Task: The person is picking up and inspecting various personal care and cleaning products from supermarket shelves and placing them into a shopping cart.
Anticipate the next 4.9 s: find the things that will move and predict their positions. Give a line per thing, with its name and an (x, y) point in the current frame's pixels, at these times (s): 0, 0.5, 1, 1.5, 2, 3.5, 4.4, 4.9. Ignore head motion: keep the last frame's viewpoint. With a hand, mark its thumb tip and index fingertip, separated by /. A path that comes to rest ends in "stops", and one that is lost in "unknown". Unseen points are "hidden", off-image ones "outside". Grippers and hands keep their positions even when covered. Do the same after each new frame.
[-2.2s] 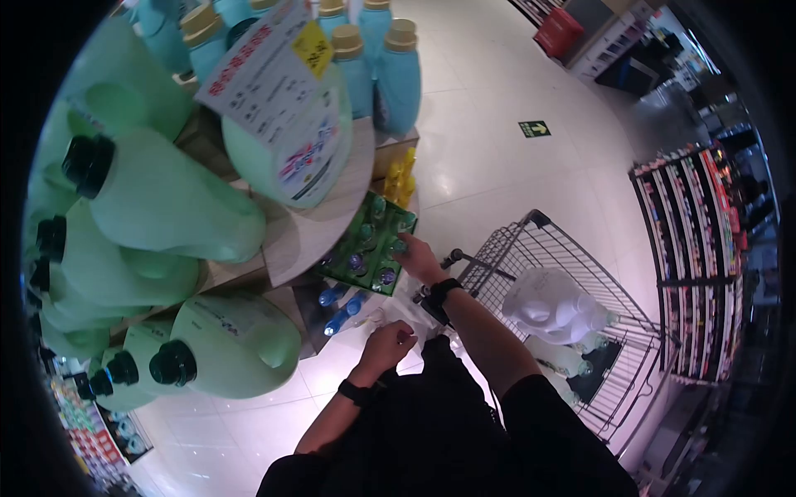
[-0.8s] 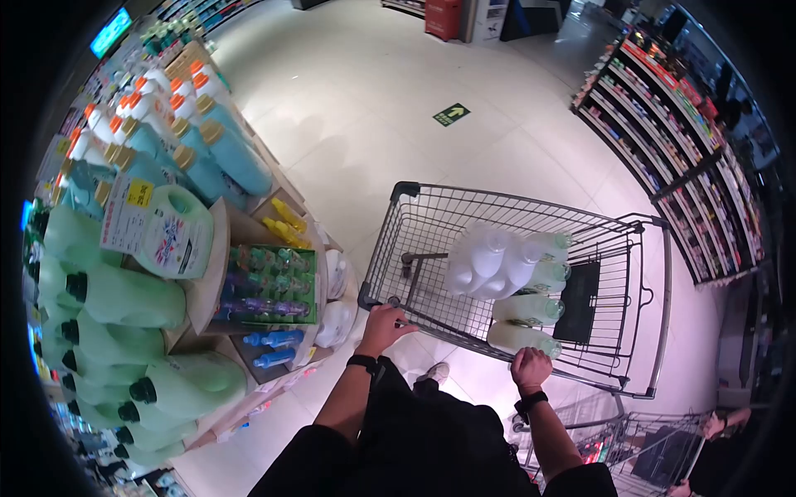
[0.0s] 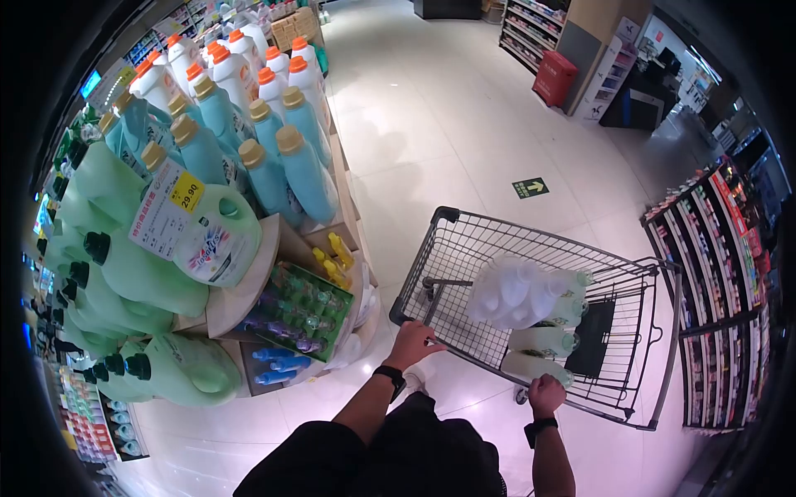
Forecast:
metal shopping cart: (529, 311) (531, 249) (527, 198) (511, 160) (498, 133) (454, 75) (428, 58) (414, 50)
left hand: (446, 347)/(432, 341) (466, 291)/(450, 288) (474, 234)/(460, 236) (468, 185)/(454, 188) (466, 149)/(455, 154) (431, 84)/(421, 85) (405, 63)/(398, 65) (388, 55)/(381, 56)
right hand: (540, 378)/(542, 383) (559, 305)/(561, 312) (559, 231)/(563, 240) (545, 183)/(549, 190) (533, 146)/(537, 151) (479, 77)/(484, 80) (446, 55)/(451, 58) (427, 46)/(431, 49)

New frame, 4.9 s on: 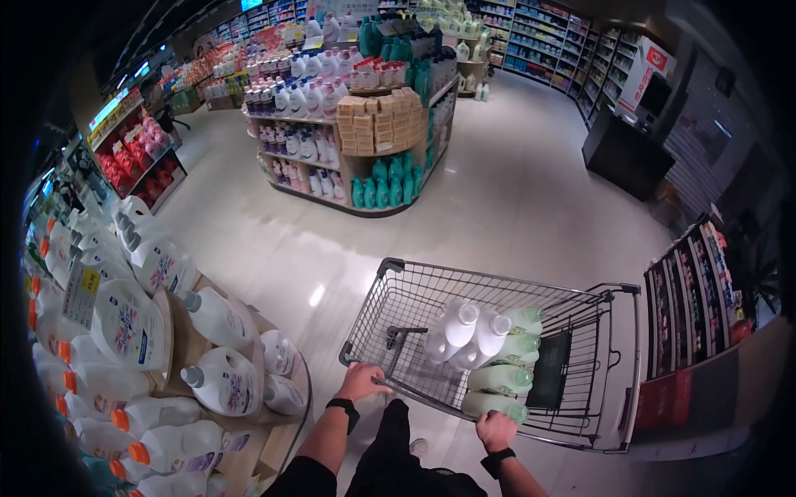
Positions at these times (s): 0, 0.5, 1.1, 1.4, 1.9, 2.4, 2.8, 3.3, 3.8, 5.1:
metal shopping cart: (488, 350) (492, 297) (503, 246) (504, 227) (504, 204) (506, 186) (508, 174) (510, 163) (512, 147) (512, 144)
left hand: (389, 394)/(379, 383) (410, 325)/(399, 317) (437, 260)/(427, 255) (446, 238)/(436, 234) (454, 206)/(446, 202) (459, 181)/(451, 180) (462, 167)/(456, 167) (468, 152)/(463, 153) (474, 141)/(468, 141) (430, 79)/(419, 77)
right hand: (485, 417)/(490, 423) (500, 349)/(503, 356) (517, 278)/(519, 284) (520, 253)/(523, 259) (522, 222)/(525, 228) (520, 202)/(524, 207) (519, 187)/(523, 194) (521, 172)/(525, 177) (495, 143)/(497, 148) (492, 136)/(496, 143)

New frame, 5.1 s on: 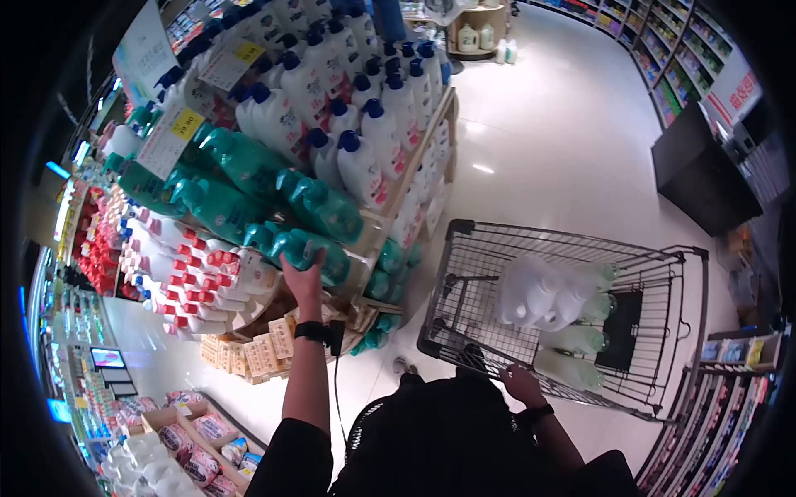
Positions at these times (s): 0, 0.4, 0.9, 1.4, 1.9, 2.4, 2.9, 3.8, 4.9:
teal pump shampoo bottle: (316, 256) (308, 261) (397, 298) (483, 312) (462, 320) (441, 330) (440, 331) (446, 331) (446, 331)
teal pump shampoo bottle: (330, 211) (330, 211) (330, 211) (330, 211) (330, 211) (330, 211) (330, 211) (338, 208) (352, 277)
left hand: (323, 250)/(295, 241) (313, 254)/(288, 244) (417, 328)/(391, 294) (491, 320)/(475, 293) (445, 370)/(445, 358) (444, 371)/(446, 360) (430, 368)/(433, 356) (343, 217)/(308, 207) (337, 260)/(341, 239)
right hand: (500, 372)/(508, 373) (502, 375)/(508, 374) (481, 346)/(491, 314) (468, 306)/(487, 287) (455, 320)/(458, 297) (432, 339)/(433, 313) (450, 350)/(445, 314) (505, 358)/(497, 344) (479, 361)/(484, 327)

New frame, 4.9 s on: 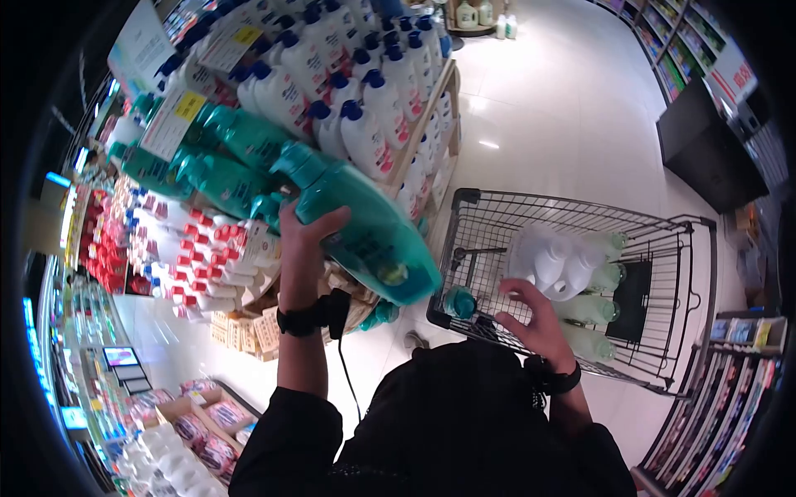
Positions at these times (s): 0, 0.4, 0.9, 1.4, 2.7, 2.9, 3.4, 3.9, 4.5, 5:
teal pump shampoo bottle: (363, 230) (389, 300) (344, 290) (347, 301) (499, 287) (529, 292) (506, 294) (477, 300) (478, 306) (485, 311)
left hand: (348, 206)/(352, 189) (322, 251)/(360, 221) (351, 318)/(346, 277) (331, 326)/(343, 287) (514, 331)/(506, 241) (527, 327)/(532, 265) (488, 329)/(491, 292) (475, 336)/(464, 321) (463, 335)/(462, 322) (459, 336)/(460, 322)
right hand: (492, 318)/(497, 283) (476, 341)/(392, 334) (380, 375)/(401, 284) (393, 392)/(403, 299) (504, 323)/(523, 244) (538, 308)/(549, 271) (519, 312)/(522, 297) (478, 315)/(484, 301) (490, 317)/(487, 298) (499, 322)/(498, 304)

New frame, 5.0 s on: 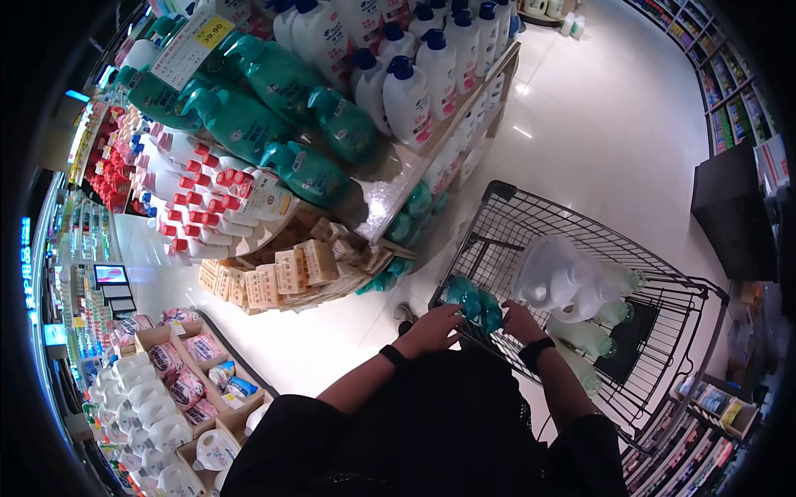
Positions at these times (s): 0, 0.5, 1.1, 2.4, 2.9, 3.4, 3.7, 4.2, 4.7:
teal pump shampoo bottle: (310, 174) (310, 174) (310, 174) (312, 173) (330, 183) (419, 272) (437, 276) (423, 289) (432, 296)
left hand: (456, 334)/(460, 320) (463, 314)/(463, 294) (469, 315)/(469, 297) (291, 154)/(283, 147) (287, 171)/(285, 145) (262, 275)/(260, 208) (360, 337)/(351, 283) (351, 344)/(354, 303) (359, 349)/(364, 312)
right hand: (498, 324)/(501, 304) (496, 316)/(501, 312) (484, 310)/(485, 310) (522, 340)/(528, 336) (503, 323)/(511, 303) (407, 364)/(411, 281) (407, 346)/(412, 305) (410, 371)/(413, 310) (422, 387)/(422, 315)

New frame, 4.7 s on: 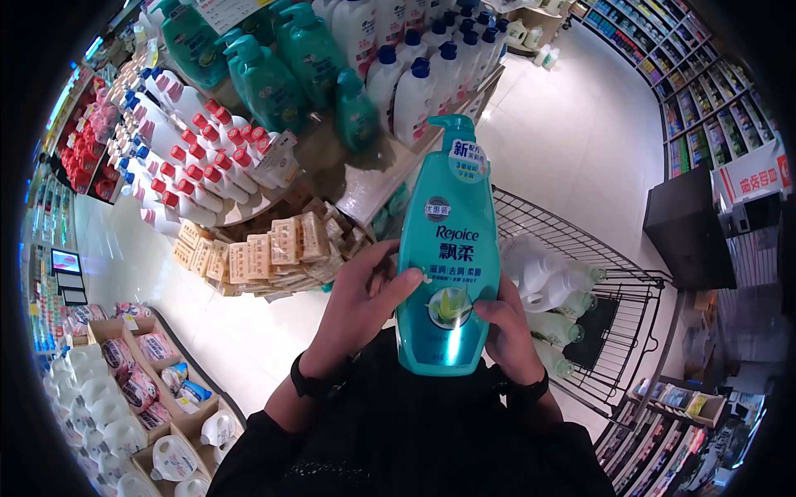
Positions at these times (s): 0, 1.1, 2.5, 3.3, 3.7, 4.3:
teal pump shampoo bottle: (448, 257) (444, 229) (469, 247) (483, 264) (508, 296) (527, 302)
left hand: (419, 274)/(412, 248) (443, 281)/(402, 220) (442, 290)/(415, 205) (459, 300)/(453, 224) (493, 316)/(500, 270) (485, 306)/(489, 286)
right hand: (478, 306)/(462, 254) (441, 294)/(464, 247) (532, 289)/(548, 237) (511, 271)/(539, 239) (542, 304)/(560, 266) (546, 304)/(558, 288)

